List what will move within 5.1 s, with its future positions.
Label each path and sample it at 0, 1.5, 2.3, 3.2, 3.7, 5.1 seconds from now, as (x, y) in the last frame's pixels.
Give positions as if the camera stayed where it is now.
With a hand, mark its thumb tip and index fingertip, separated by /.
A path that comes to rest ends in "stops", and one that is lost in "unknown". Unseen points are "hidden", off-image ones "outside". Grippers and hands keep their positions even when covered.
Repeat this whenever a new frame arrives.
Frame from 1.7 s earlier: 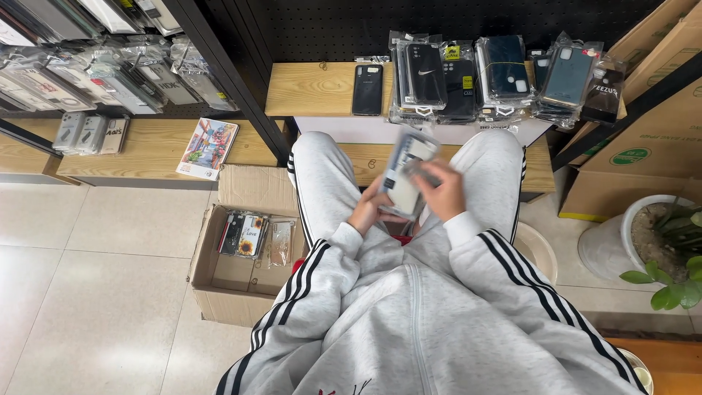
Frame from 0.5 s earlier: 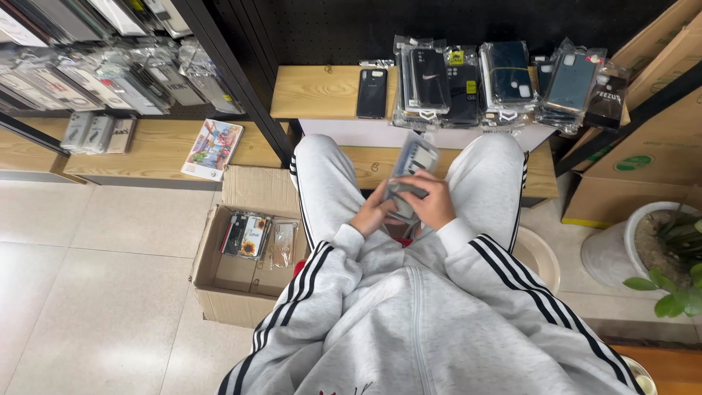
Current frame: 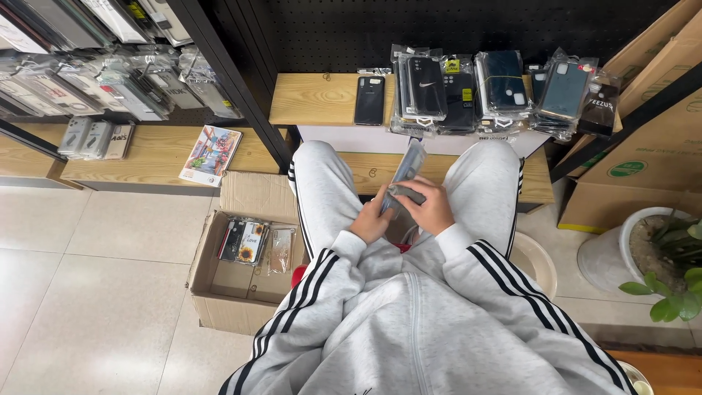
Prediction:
cream phone case in clear retail box: (404, 176) (419, 195) (407, 177) (393, 172) (390, 167) (409, 181)
gray cleaning cloth: (409, 194) (443, 170) (431, 177) (425, 181) (412, 188) (445, 168)
left hand: (394, 210)/(392, 182) (400, 224)/(413, 191) (393, 210)/(397, 177) (377, 200)/(384, 175) (382, 202)/(385, 173) (384, 184)/(406, 186)
right hand: (394, 193)/(392, 184) (430, 164)/(435, 159) (415, 174)/(419, 168) (412, 173)/(416, 172) (397, 190)/(397, 181) (433, 163)/(437, 157)

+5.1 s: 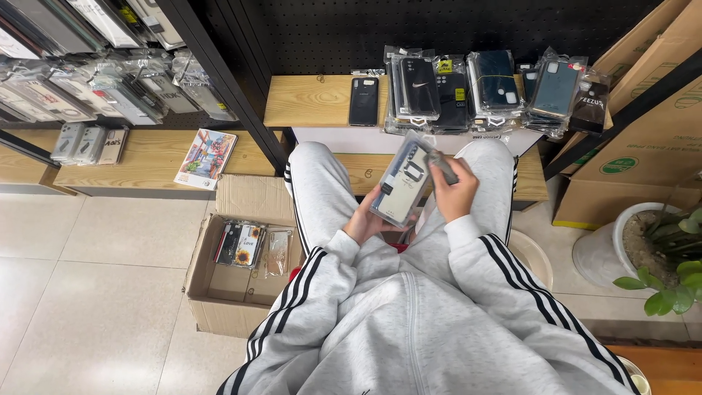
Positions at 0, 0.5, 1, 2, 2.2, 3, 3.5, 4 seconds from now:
cream phone case in clear retail box: (406, 181) (405, 182) (412, 197) (390, 170) (385, 167) (399, 173) (373, 163) (386, 172)
gray cleaning cloth: (442, 168) (433, 173) (437, 172) (391, 206) (401, 193) (404, 192) (400, 196) (413, 190)
left hand: (381, 185)/(404, 186) (384, 183)/(402, 188) (388, 182)/(399, 193) (372, 175)/(386, 182) (369, 180)/(381, 179) (390, 209)/(389, 179) (361, 192)/(373, 178) (366, 193)/(384, 185)
right hand: (430, 163)/(434, 157) (421, 171)/(426, 165) (419, 168)/(426, 164) (378, 210)/(374, 203) (388, 193)/(388, 185) (389, 191)/(390, 181) (385, 197)/(390, 191) (391, 182)/(399, 182)

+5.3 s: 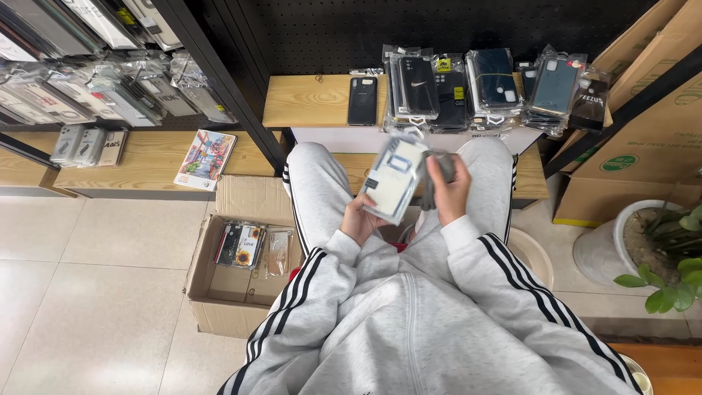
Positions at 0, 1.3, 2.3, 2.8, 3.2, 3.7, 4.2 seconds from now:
cream phone case in clear retail box: (395, 179) (406, 185) (397, 175) (380, 169) (406, 178) (389, 169) (385, 166)
gray cleaning cloth: (439, 171) (441, 169) (420, 183) (406, 190) (437, 169) (407, 187) (399, 194)
left hand: (376, 202)/(392, 186) (396, 217)/(404, 179) (398, 199)/(382, 170) (381, 181)/(374, 177) (396, 201)/(399, 192) (390, 198)/(383, 181) (385, 198)/(380, 178)
right hand: (426, 155)/(434, 159) (426, 162)/(433, 161) (407, 174)/(408, 172) (393, 188)/(393, 184) (421, 162)/(430, 160) (397, 189)/(393, 180) (388, 194)/(386, 186)

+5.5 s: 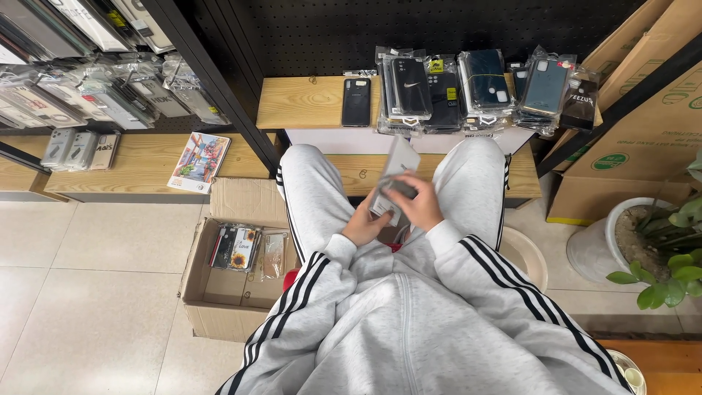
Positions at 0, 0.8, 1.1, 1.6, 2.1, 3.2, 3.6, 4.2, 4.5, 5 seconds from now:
cream phone case in clear retail box: (394, 179) (398, 186) (399, 179) (402, 181) (392, 177) (406, 187) (406, 196) (409, 187) (404, 182) (399, 172)
gray cleaning cloth: (399, 189) (428, 169) (406, 183) (420, 173) (436, 166) (433, 168) (441, 166) (449, 162) (438, 165) (432, 166)
right hand: (380, 188)/(386, 179) (416, 162)/(423, 158) (393, 183)/(400, 175) (410, 170)/(415, 165) (428, 159)/(432, 159) (425, 162)/(430, 159) (435, 156)/(438, 155) (444, 150)/(441, 153) (428, 158)/(431, 160) (422, 161)/(428, 163)

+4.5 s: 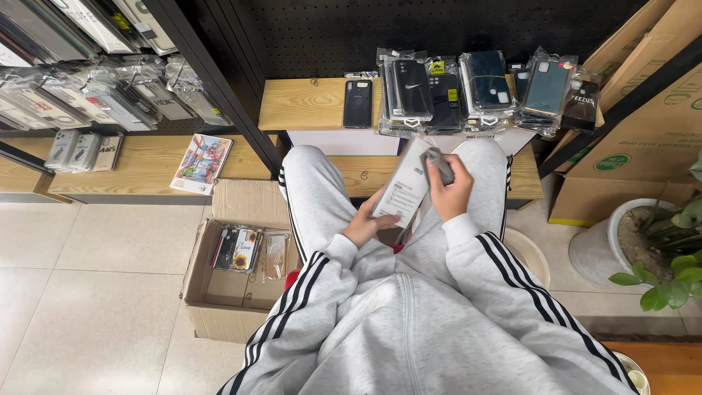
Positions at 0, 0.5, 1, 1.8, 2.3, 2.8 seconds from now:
cream phone case in clear retail box: (406, 183) (401, 174) (380, 165) (391, 174) (398, 181) (381, 172)
gray cleaning cloth: (440, 167) (434, 168) (411, 187) (393, 196) (417, 174) (405, 186)
left hand: (399, 220)/(396, 184) (398, 214)/(388, 180) (382, 199)/(373, 174) (387, 212)/(387, 201) (384, 212)/(394, 182) (376, 200)/(382, 177)
right hand: (430, 159)/(433, 161) (424, 163)/(430, 165) (397, 179)/(403, 177) (379, 190)/(379, 186) (405, 169)/(410, 167) (390, 184)/(402, 177)

